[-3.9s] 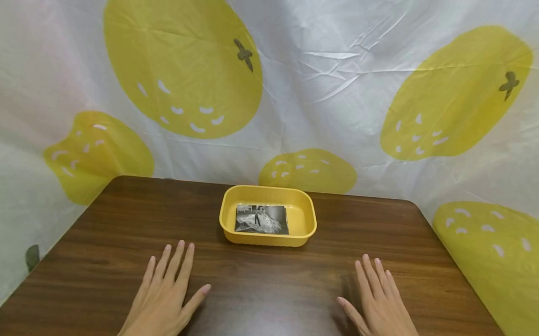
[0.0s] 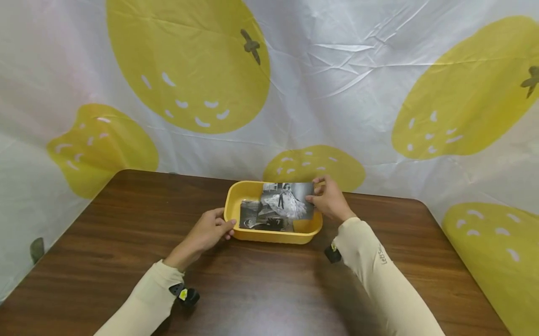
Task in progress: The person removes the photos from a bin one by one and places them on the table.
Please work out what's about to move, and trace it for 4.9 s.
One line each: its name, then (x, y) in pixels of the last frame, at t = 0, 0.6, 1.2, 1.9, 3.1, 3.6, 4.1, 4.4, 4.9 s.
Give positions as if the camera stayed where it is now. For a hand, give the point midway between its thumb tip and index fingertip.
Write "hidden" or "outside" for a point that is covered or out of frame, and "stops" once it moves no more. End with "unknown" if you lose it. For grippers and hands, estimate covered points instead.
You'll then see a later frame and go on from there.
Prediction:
black-and-white photo of a woman in a wide gown: (287, 201) (330, 203) (321, 241) (299, 271) stops
dark black-and-white photo with curtains: (263, 219) (263, 219) (263, 219) (263, 219) (263, 219) (263, 219) (264, 214) (268, 214) (273, 210)
right hand: (311, 189) (352, 194) (345, 230) (323, 255) (305, 211) (278, 210) (281, 213) (287, 204) (293, 194)

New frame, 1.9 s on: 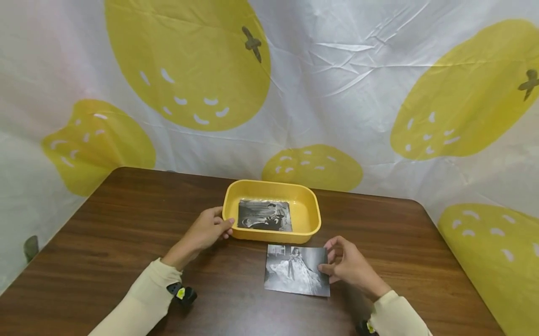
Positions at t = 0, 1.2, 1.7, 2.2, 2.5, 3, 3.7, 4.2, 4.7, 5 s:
dark black-and-white photo with curtains: (264, 216) (264, 216) (264, 216) (264, 211) (268, 211) (273, 208) (317, 193) (343, 199) (340, 217) (336, 221)
right hand: (321, 254) (303, 211) (276, 210) (280, 212) (286, 203) (292, 193) (336, 192) (358, 205) (352, 221) (347, 230)

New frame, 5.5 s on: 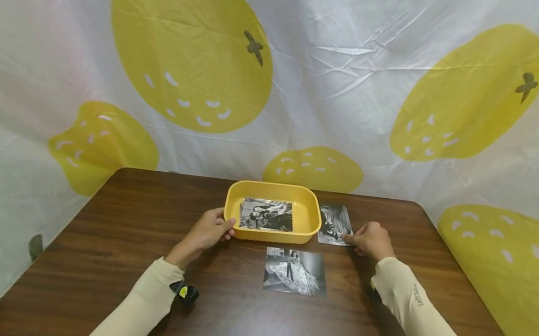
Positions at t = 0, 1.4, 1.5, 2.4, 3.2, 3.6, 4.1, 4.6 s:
black-and-white photo of an embracing couple: (266, 215) (264, 214) (264, 213) (270, 208) (305, 198) (340, 202) (370, 216) (375, 228)
right hand: (347, 237) (277, 213) (277, 214) (289, 196) (325, 195) (357, 204) (382, 224) (385, 238)

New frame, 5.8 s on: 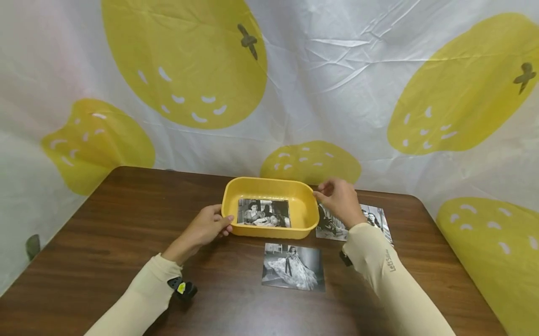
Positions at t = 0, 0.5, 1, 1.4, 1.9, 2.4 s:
black-and-white photo of a bedside scene: (264, 213) (264, 213) (264, 213) (270, 209) (279, 202) (310, 197)
right hand: (318, 191) (283, 203) (279, 210) (283, 206) (294, 189) (328, 188)

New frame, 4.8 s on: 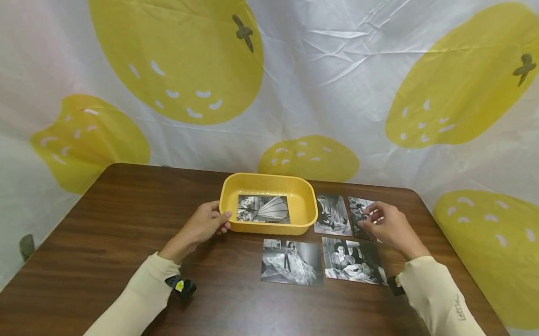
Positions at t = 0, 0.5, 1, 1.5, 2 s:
right hand: (358, 217) (301, 193) (274, 204) (276, 204) (284, 190)

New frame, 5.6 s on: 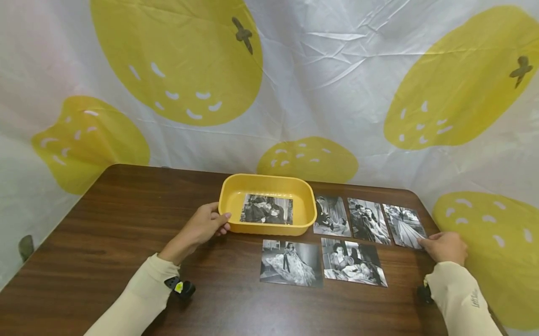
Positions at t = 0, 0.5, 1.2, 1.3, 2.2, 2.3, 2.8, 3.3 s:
black-and-white photo of people in dark clothes: (267, 209) (267, 209) (267, 209) (267, 209) (266, 208) (266, 208) (266, 207) (274, 196)
right hand: (418, 235) (392, 206) (307, 184) (297, 187) (280, 212) (280, 211) (282, 197) (290, 185)

